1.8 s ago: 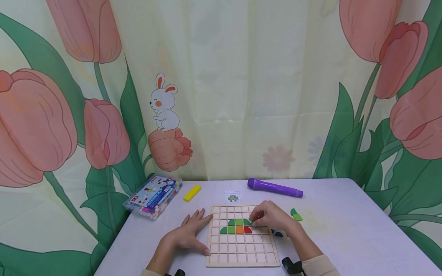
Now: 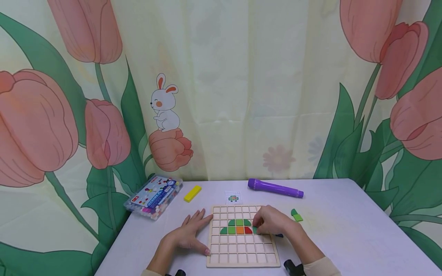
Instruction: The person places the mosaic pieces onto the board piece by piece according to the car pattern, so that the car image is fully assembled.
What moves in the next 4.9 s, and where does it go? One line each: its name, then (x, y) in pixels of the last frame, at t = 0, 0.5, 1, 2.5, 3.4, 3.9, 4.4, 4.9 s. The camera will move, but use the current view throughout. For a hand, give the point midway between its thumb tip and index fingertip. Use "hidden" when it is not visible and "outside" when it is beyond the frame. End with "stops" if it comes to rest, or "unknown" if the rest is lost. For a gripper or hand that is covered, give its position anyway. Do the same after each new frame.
dark green quarter-circle tile: (272, 223) (272, 223) (272, 223) (271, 220) (273, 220) (270, 213) (260, 212) (248, 215)
right hand: (257, 232) (259, 211) (268, 206) (273, 223) (275, 223) (272, 212) (261, 211) (248, 215)

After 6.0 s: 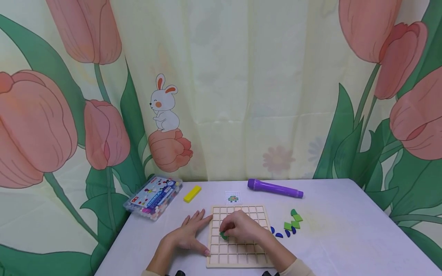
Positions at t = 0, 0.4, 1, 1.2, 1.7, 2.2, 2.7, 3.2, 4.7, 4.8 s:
right hand: (225, 235) (224, 239) (223, 241) (223, 241) (224, 242) (229, 223) (247, 212) (263, 208) (288, 227) (288, 227)

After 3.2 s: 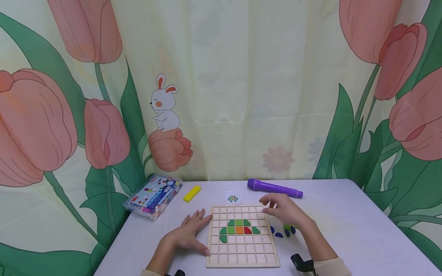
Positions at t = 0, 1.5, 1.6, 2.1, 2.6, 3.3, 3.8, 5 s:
light green square tile: (287, 227) (287, 225) (287, 225) (286, 225) (283, 223) (267, 213) (254, 215) (234, 230)
right hand: (263, 208) (288, 226) (288, 227) (288, 227) (285, 225) (269, 212) (256, 215) (237, 233)

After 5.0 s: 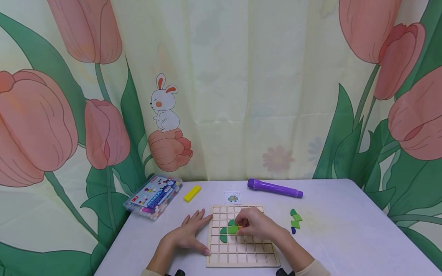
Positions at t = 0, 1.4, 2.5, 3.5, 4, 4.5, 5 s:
light green square tile: (234, 229) (231, 238) stops
right hand: (237, 232) (234, 243) (238, 232) (270, 202) (285, 203) (293, 207) (299, 216)

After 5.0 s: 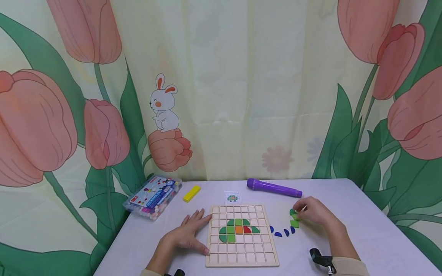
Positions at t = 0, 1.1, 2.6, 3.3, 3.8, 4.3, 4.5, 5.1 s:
light green square tile: (296, 217) (296, 218) (269, 203) (254, 214) (246, 221) (242, 229) (240, 233) (240, 237)
right hand: (298, 215) (300, 220) (273, 202) (256, 212) (248, 220) (243, 228) (242, 233) (241, 236)

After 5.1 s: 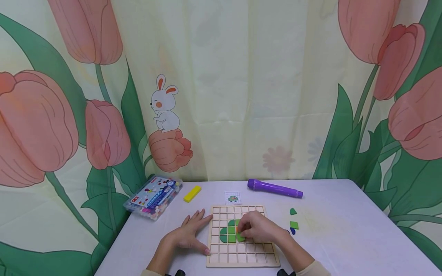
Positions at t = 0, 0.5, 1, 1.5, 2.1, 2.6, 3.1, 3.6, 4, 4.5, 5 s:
right hand: (242, 237) (242, 239) (242, 241) (243, 229) (260, 210) (272, 205) (283, 204) (289, 208) (293, 216) (296, 225) (296, 226)

